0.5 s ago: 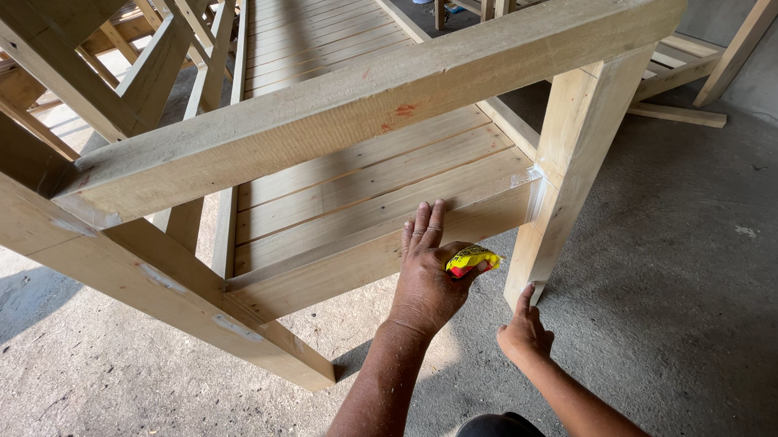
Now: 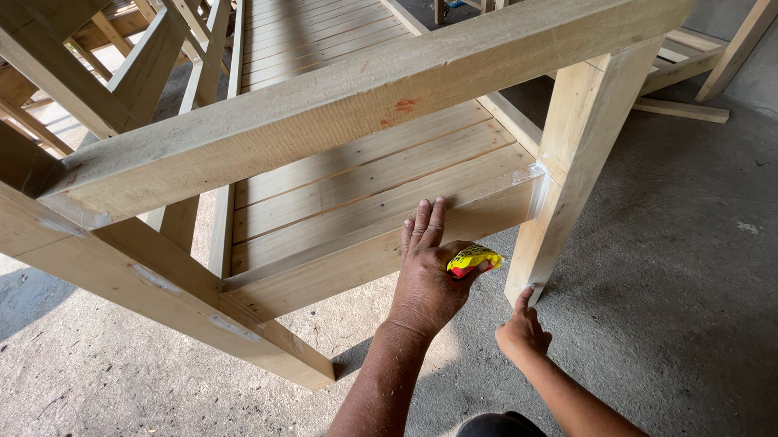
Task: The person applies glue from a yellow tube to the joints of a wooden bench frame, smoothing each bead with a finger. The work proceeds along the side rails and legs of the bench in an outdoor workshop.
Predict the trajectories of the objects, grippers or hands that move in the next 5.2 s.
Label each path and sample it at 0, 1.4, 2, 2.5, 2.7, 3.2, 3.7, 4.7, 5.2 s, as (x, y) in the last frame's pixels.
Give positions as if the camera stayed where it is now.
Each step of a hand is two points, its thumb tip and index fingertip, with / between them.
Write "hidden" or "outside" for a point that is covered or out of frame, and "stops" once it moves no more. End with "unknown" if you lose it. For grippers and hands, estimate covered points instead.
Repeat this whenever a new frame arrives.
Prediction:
yellow glue tube: (469, 260) (470, 261) (469, 261) (468, 262) (469, 262) (468, 258) (460, 231) (458, 225) (463, 228)
left hand: (489, 266)/(479, 245) (487, 268)/(480, 246) (485, 270)/(480, 248) (486, 269)/(478, 249) (485, 270)/(479, 249) (486, 267)/(480, 250) (483, 235)/(479, 218) (488, 225)/(482, 223) (495, 230)/(490, 233)
right hand: (494, 318)/(534, 266) (488, 318)/(532, 269) (499, 312)/(550, 267) (486, 311)/(518, 274) (487, 306)/(522, 268) (519, 276)/(556, 234) (604, 151)/(649, 92) (634, 107)/(655, 51) (628, 112)/(621, 55)

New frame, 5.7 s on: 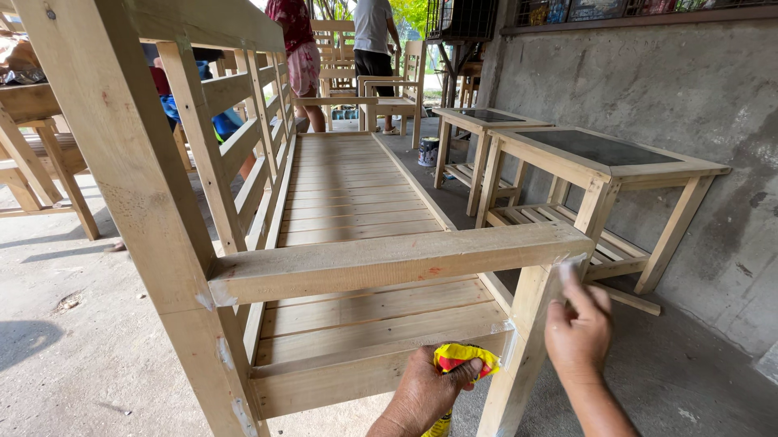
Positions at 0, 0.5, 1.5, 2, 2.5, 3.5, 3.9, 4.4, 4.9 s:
yellow glue tube: (462, 358) (460, 361) (448, 364) (450, 364) (456, 368) (441, 370) (445, 372) (449, 376) (454, 376)
left hand: (482, 363)/(475, 365) (482, 366)/(477, 367) (467, 367)/(460, 367) (468, 367)/(463, 371) (477, 373)/(471, 377) (458, 371)/(453, 381) (462, 377)/(455, 383) (467, 380)/(462, 386) (469, 378)/(462, 382)
right hand: (556, 304)/(577, 266) (547, 305)/(556, 264) (539, 312)/(554, 268) (567, 301)/(569, 263) (566, 304)/(556, 277) (599, 275)/(598, 247) (518, 286)/(571, 244) (539, 312)/(566, 270) (550, 313)/(573, 263)

